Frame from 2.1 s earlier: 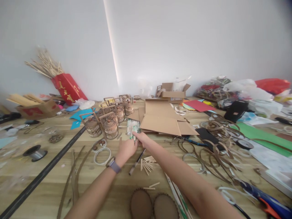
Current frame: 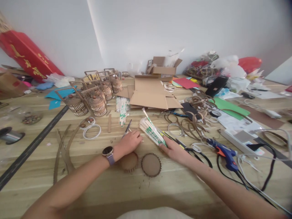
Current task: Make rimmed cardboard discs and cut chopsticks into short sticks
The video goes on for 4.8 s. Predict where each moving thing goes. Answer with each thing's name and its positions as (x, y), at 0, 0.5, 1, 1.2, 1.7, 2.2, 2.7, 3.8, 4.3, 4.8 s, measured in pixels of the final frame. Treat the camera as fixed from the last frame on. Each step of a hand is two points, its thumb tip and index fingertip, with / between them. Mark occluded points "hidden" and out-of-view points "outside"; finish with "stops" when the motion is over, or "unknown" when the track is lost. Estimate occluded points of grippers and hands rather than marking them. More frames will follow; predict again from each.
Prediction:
bunch of wrapped chopsticks: (153, 132) (148, 138) stops
green-printed chopstick wrapper: hidden hidden hidden hidden hidden (136, 157) (142, 163) hidden hidden hidden
bare wooden chopstick: hidden hidden hidden hidden hidden hidden (128, 142) (117, 149) (125, 144) (131, 141)
bare wooden chopstick: hidden hidden hidden hidden hidden hidden (129, 142) (124, 147) (133, 143) (140, 139)
left hand: (141, 141)/(139, 143) (144, 180)/(141, 152) (146, 190)/(150, 170) (150, 197)/(150, 172) (143, 178)/(143, 162) (131, 145)/(133, 144) (136, 151)/(141, 160) (120, 153)/(113, 148) unknown
right hand: (159, 144)/(159, 143) (155, 147)/(154, 141) (158, 176)/(156, 171) (164, 166)/(162, 164) (162, 145)/(162, 148) (151, 172)/(150, 178) (144, 168)/(148, 182) unknown

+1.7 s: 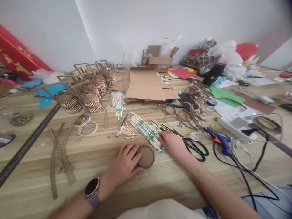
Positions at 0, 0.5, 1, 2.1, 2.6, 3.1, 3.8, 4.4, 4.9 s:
green-printed chopstick wrapper: hidden (134, 150) (141, 156) hidden hidden hidden hidden hidden hidden
bare wooden chopstick: hidden hidden (125, 137) (114, 144) (121, 139) (128, 135) (111, 126) (114, 130) (114, 129)
bare wooden chopstick: hidden hidden (126, 136) (121, 141) (130, 137) (138, 133) (141, 140) stops
left hand: (142, 170)/(142, 154) (128, 139)/(130, 138) (134, 145)/(139, 152) (117, 148)/(109, 143) unknown
right hand: (160, 136)/(160, 139) (150, 163)/(149, 169) (142, 161)/(147, 173) unknown

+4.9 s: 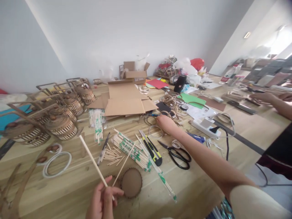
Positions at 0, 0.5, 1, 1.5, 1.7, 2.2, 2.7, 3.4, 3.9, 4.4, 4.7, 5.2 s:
bare wooden chopstick: (90, 160) (90, 158) (90, 156) (121, 148) (125, 147) (126, 150) (126, 151) (116, 148) (125, 150) (129, 151) (128, 150) (120, 152)
blue-handled pliers: (155, 116) (155, 111) (178, 121) (164, 129) (155, 141) (150, 149) (145, 157) (147, 154) (138, 156) (135, 158) (135, 158) (134, 161)
short cut wooden stick: hidden hidden hidden hidden hidden hidden hidden (121, 161) (135, 169) (133, 174) (133, 175) (131, 173)
right hand: (155, 126)/(156, 122) (155, 117)/(156, 113) (174, 121)/(179, 123) (165, 132)/(164, 129) (161, 143)/(156, 138) (155, 151)/(148, 145) (146, 163)/(140, 156) (143, 160)/(142, 161) (133, 165)/(146, 163) (132, 169)/(141, 167) (133, 169)/(136, 167) (131, 178)/(133, 167)

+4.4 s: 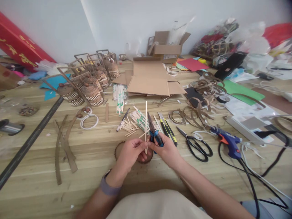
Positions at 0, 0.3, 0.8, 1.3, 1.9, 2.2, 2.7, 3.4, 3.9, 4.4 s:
bare wooden chopstick: (146, 127) (145, 126) (139, 125) (141, 130) (148, 138) (152, 142) (152, 142) (157, 140) (156, 145) (156, 146)
blue-handled pliers: (154, 132) (154, 133) (151, 135) (159, 148) (163, 157) (160, 160) (160, 160) (161, 163) stops
short cut wooden stick: (147, 147) (147, 147) (145, 145) (143, 151) (145, 158) (148, 163) (148, 164) (149, 163) (147, 168) (147, 168)
left hand: (151, 141)/(147, 148) (152, 144)/(150, 149) (150, 141)/(149, 146) (148, 150)/(148, 149) (153, 160)/(152, 161) (156, 164)/(156, 165) (156, 165)/(156, 167) (158, 165)/(153, 171) (160, 165)/(155, 173) (159, 165)/(157, 171)
right hand: (147, 142)/(156, 144) (147, 142)/(150, 142) (144, 149)/(147, 141) (158, 154)/(158, 152) (163, 168)/(161, 168) (162, 172)/(157, 170) (162, 172)/(156, 169) (160, 174)/(155, 171) (162, 176)/(155, 172) (162, 176)/(153, 170)

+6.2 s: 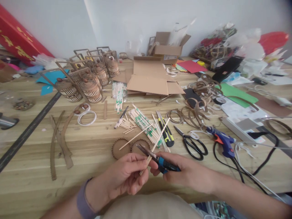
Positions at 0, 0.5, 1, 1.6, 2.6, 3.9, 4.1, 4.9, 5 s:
bare wooden chopstick: (156, 144) (158, 141) (157, 141) (158, 141) (157, 139) (157, 137) (143, 129) (163, 137) (164, 137)
blue-handled pliers: (159, 161) (158, 160) (157, 161) (159, 161) (157, 160) (155, 157) (163, 159) (154, 142) (153, 141)
short cut wooden stick: (145, 165) (147, 158) (146, 158) (147, 159) (145, 158) (144, 154) hidden hidden hidden
left hand: (152, 160)/(156, 170) (154, 161)/(151, 172) (151, 159)/(149, 171) (153, 161)/(152, 174) (151, 157)/(150, 170) (146, 155)/(138, 172) (135, 148)/(134, 160) (137, 149)/(141, 152) (136, 149)/(139, 152)
right hand: (166, 179)/(155, 171) (165, 180)/(155, 171) (165, 178)/(154, 169) (165, 178)/(157, 173) (162, 174)/(156, 171) (156, 169)/(154, 168) (161, 166)/(160, 167) (150, 141)/(152, 143) (149, 140)/(151, 143)

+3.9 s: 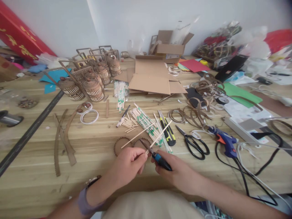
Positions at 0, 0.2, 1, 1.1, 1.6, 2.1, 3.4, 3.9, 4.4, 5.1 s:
bare wooden chopstick: (159, 136) (145, 128) (164, 136) (166, 136) (162, 140) (142, 136) (135, 143) (136, 145) (134, 143) (133, 135)
blue-handled pliers: (156, 156) (165, 158) (156, 141) (155, 141) (160, 145) (158, 145) (147, 151) (147, 151) (147, 151) (163, 143)
left hand: (148, 154)/(141, 170) (137, 147)/(136, 159) (139, 148)/(142, 151) (138, 148)/(141, 151) (150, 141)/(149, 149) (143, 142)/(142, 150) (138, 158)/(138, 169) (138, 160)/(139, 171) (138, 158)/(138, 170) (137, 144)/(139, 150)
right hand: (158, 168)/(155, 167) (163, 165)/(161, 166) (152, 140)/(154, 142) (151, 139)/(153, 142) (155, 147)/(153, 144) (153, 146)/(151, 133) unknown

